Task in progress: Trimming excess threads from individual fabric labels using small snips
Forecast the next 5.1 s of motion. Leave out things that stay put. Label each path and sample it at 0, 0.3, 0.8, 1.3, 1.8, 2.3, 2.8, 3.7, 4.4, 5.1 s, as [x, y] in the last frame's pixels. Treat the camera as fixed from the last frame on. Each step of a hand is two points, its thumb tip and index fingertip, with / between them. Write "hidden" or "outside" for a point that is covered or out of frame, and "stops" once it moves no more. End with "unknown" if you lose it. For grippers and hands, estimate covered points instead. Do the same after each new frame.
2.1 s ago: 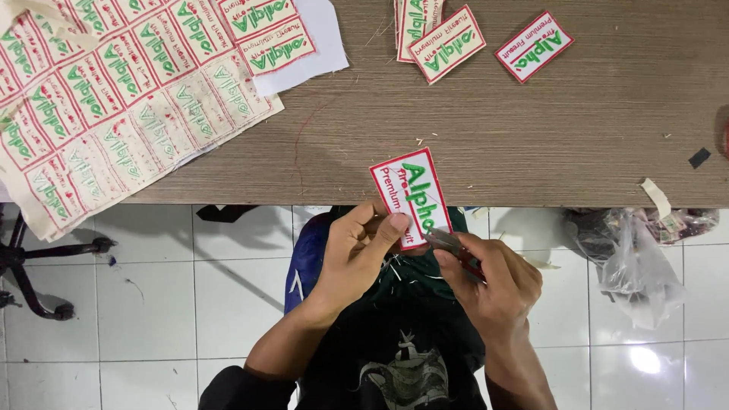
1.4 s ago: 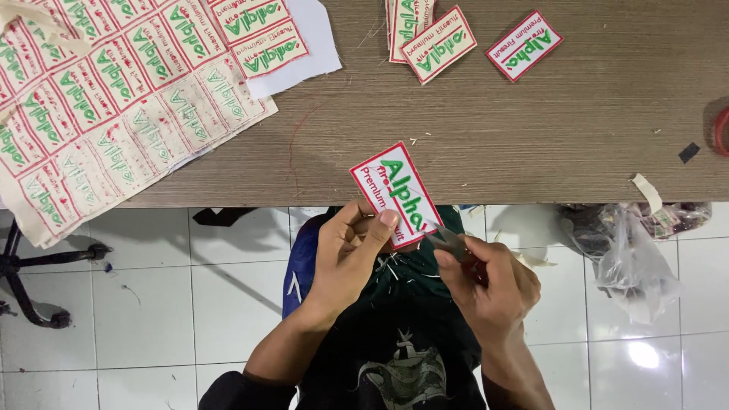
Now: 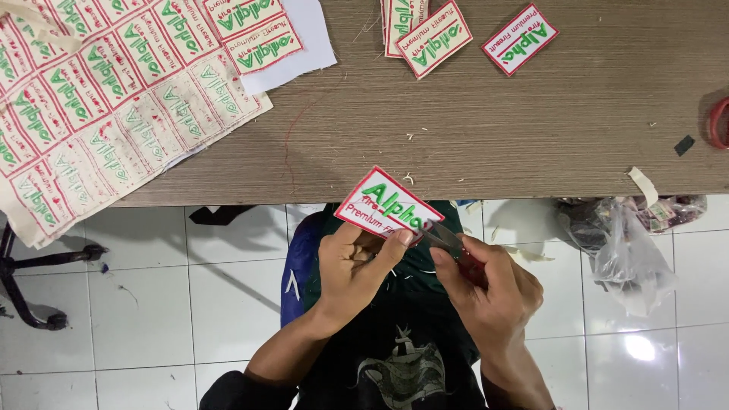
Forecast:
white Alpha fabric label with red border: [388, 207] [385, 203] [387, 212] [386, 214] [395, 210] [395, 210] [390, 207] [396, 209] [403, 221] [394, 210]
small red-handled thread snips: [457, 251] [459, 245] [454, 254] [452, 254] [464, 251] [458, 260] [450, 255] [485, 268] [498, 226] [451, 255]
left hand: [405, 235]/[396, 233] [402, 233]/[394, 220] [403, 240]/[396, 231] [404, 240]/[399, 241] [411, 238]/[402, 233] [411, 241]/[406, 231] [403, 238]/[400, 230] [409, 237]/[407, 229] [417, 248]/[417, 237] [407, 235]/[410, 227]
right hand: [436, 253]/[466, 245] [450, 256]/[454, 243] [442, 258]/[447, 252] [437, 258]/[444, 255] [441, 258]/[461, 234] [438, 255]/[458, 248] [434, 251]/[459, 245] [434, 283]/[467, 247] [478, 203]/[465, 209] [439, 256]/[453, 253]

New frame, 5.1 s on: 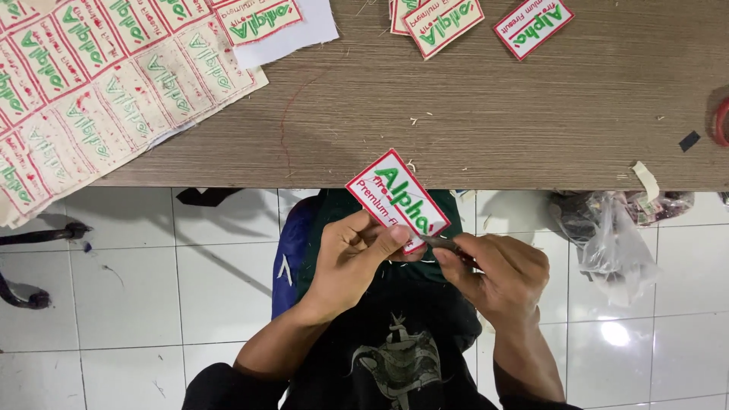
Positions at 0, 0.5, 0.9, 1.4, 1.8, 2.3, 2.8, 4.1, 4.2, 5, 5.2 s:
white Alpha fabric label with red border: [398, 200] [406, 220] [410, 219] [411, 220] [404, 226] [400, 240] [403, 257] [413, 249] [413, 245] [412, 243] [415, 249]
small red-handled thread snips: [454, 248] [479, 238] [460, 237] [452, 236] [467, 230] [462, 230] [455, 228] [436, 287] [436, 322] [460, 239] [457, 241]
left hand: [410, 227]/[412, 218] [410, 227]/[408, 220] [408, 224]/[401, 205] [417, 231]/[406, 206] [409, 232]/[395, 212] [402, 232]/[405, 228] [406, 242]/[413, 236] [412, 238]/[418, 228] [405, 232]/[408, 243] [411, 236]/[412, 203] [413, 242]/[414, 209]
right hand: [442, 248]/[456, 246] [450, 229]/[449, 232] [446, 231]/[467, 228] [436, 231]/[463, 228] [460, 226]/[470, 232] [444, 225]/[471, 213] [440, 227]/[458, 214] [432, 236]/[429, 245] [427, 268]/[426, 272] [444, 238]/[463, 226] [441, 237]/[458, 228]

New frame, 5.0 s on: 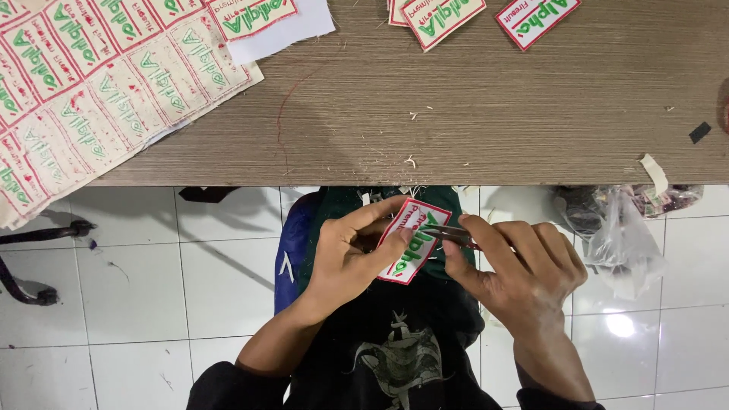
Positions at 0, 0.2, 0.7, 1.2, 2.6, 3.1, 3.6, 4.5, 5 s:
white Alpha fabric label with red border: [412, 241] [415, 247] [415, 247] [410, 234] [414, 248] [415, 250] [416, 242] [421, 256] [422, 257]
small red-handled thread snips: [461, 237] [459, 240] [490, 282] [444, 350] [471, 233] [506, 240] [435, 261] [461, 242] [532, 216]
left hand: [412, 235]/[413, 200] [413, 240]/[414, 206] [412, 241]/[412, 208] [406, 223]/[410, 210] [414, 242]/[416, 214] [416, 245]/[419, 214] [422, 244]/[423, 201] [426, 249]/[429, 214] [423, 247]/[429, 227]
right hand: [445, 236]/[465, 224] [442, 235]/[459, 226] [431, 275]/[462, 235] [404, 330]/[418, 321] [454, 233]/[476, 223] [504, 245]/[487, 231] [442, 238]/[432, 224] [455, 221]/[444, 216] [492, 242]/[537, 185]

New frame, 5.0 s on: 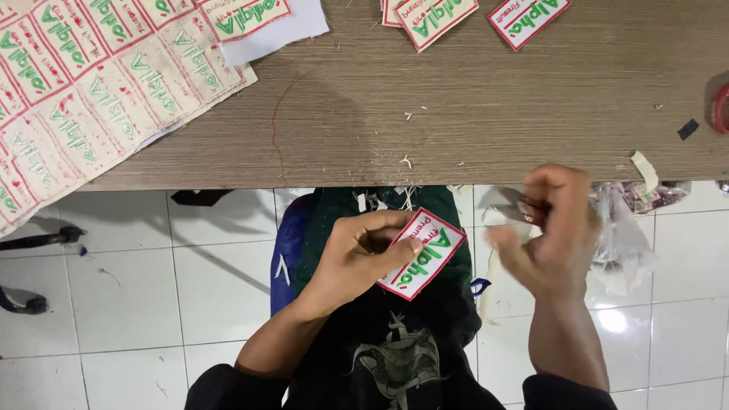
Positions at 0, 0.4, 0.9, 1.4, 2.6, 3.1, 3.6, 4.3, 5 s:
white Alpha fabric label with red border: [419, 254] [419, 252] [416, 250] [418, 252] [415, 235] [359, 224] [366, 240] [371, 234] [379, 241]
small red-handled thread snips: [529, 212] [486, 234] [491, 235] [484, 237] [490, 231] [436, 232] [436, 237] [437, 244] [440, 245]
left hand: [420, 244]/[426, 224] [422, 243]/[428, 218] [417, 240]/[423, 210] [419, 248]/[423, 214] [322, 178]/[296, 134] [388, 224]/[380, 209] [399, 245]/[394, 241] [398, 249]/[388, 219] [397, 253]/[381, 272]
right hand: [489, 238]/[533, 181] [468, 236]/[490, 225] [471, 243]/[500, 233] [457, 239]/[484, 229] [456, 222]/[453, 232] [451, 236]/[435, 220] [421, 233]/[438, 220] [424, 242]/[439, 235] [422, 252]/[443, 242]

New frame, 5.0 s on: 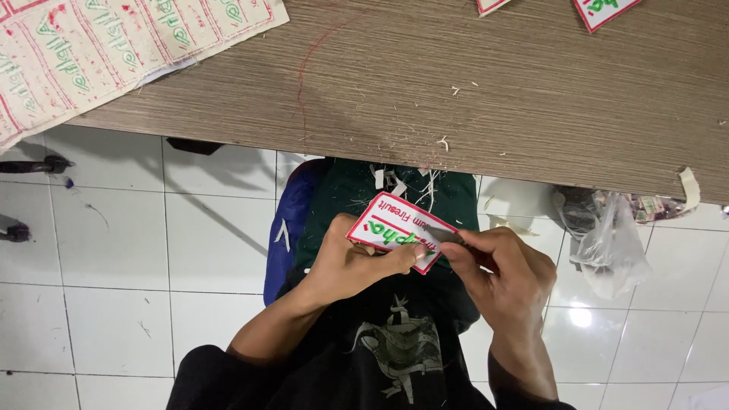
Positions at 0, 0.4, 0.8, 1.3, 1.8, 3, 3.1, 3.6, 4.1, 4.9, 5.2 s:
white Alpha fabric label with red border: [402, 232] [408, 219] [410, 222] [409, 223] [408, 222] [415, 219] [414, 221] [413, 221] [421, 224] [446, 226] [436, 213]
small red-handled thread snips: [466, 244] [468, 248] [475, 249] [470, 246] [465, 245] [470, 250] [468, 249] [463, 249] [502, 247] [486, 232] [496, 230]
left hand: [422, 248]/[400, 266] [415, 243]/[410, 248] [415, 247]/[412, 238] [417, 243]/[419, 236] [422, 241]/[427, 222] [420, 235]/[393, 166] [417, 234]/[391, 165] [417, 237]/[385, 162] [425, 244]/[419, 214] [428, 257]/[431, 231] [423, 241]/[423, 205]
right hand: [445, 249]/[469, 240] [444, 257]/[476, 240] [457, 258]/[485, 244] [449, 248]/[480, 240] [442, 245]/[475, 242] [442, 252]/[476, 240] [442, 254]/[475, 242] [437, 250]/[473, 242] [472, 276]/[477, 229] [438, 224]/[448, 226] [509, 241]/[490, 211]

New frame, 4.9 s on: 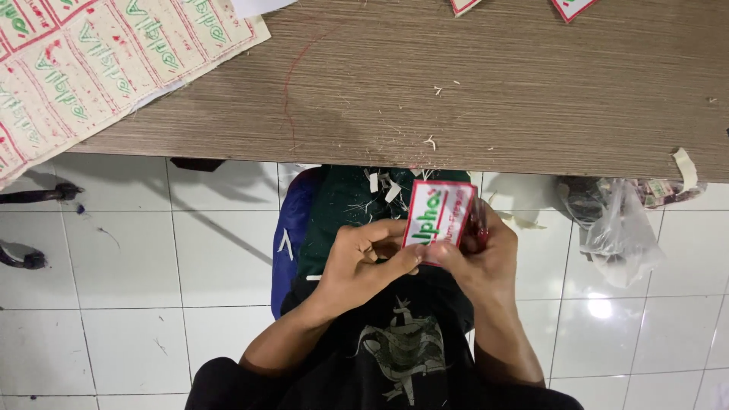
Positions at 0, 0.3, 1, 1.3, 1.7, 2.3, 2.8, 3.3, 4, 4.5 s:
white Alpha fabric label with red border: [439, 222] [426, 210] [431, 208] [429, 208] [427, 213] [426, 210] [428, 213] [429, 209] [420, 212] [410, 211]
small red-handled thread snips: [480, 225] [488, 222] [469, 241] [467, 242] [466, 243] [462, 238] [465, 240] [457, 238] [460, 239] [465, 230]
left hand: [422, 254]/[424, 228] [415, 238]/[413, 203] [414, 238]/[418, 201] [414, 242]/[414, 201] [418, 237]/[414, 197] [419, 240]/[409, 204] [418, 243]/[406, 196] [413, 239]/[399, 181] [419, 234]/[419, 227] [416, 233]/[413, 219]
right hand: [431, 221]/[442, 222] [500, 232]/[481, 204] [449, 243]/[475, 226] [448, 241]/[474, 228] [443, 241]/[470, 221] [446, 237]/[471, 225] [446, 239]/[471, 221] [446, 236]/[460, 229] [445, 247]/[439, 231] [448, 227]/[466, 212]

